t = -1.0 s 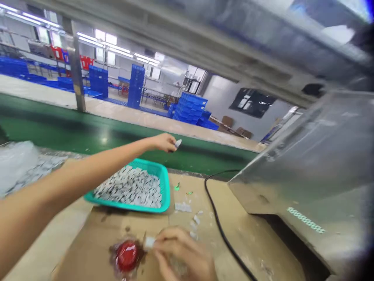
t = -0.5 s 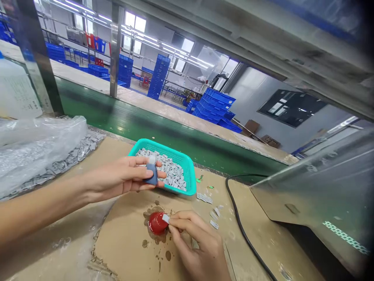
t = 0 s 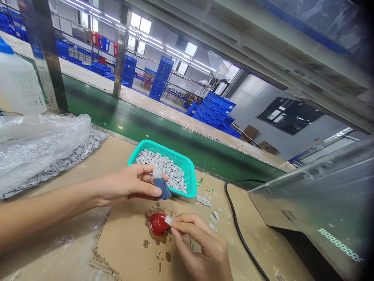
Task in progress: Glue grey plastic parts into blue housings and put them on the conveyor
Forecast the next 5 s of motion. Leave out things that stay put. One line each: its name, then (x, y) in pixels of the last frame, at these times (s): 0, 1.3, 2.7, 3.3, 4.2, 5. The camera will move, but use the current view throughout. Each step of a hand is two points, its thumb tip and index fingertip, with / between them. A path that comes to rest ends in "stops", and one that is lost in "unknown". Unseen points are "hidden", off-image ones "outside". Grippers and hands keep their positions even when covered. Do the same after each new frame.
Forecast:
blue housing with grey tip: (160, 185) (161, 197) (163, 186) (174, 193) (173, 193) (145, 124)
small flat grey plastic part: (168, 221) (170, 197) hidden (173, 198) (172, 200) hidden
left hand: (163, 194)/(168, 182) (169, 210)/(162, 193) (167, 188)/(177, 171) (169, 210)/(186, 181) (169, 209)/(178, 181) (144, 127)/(143, 127)
right hand: (180, 228)/(170, 226) (177, 204)/(170, 204) (187, 195)/(181, 187) (176, 192)/(183, 169) (167, 197)/(160, 185) (185, 178)/(175, 169)

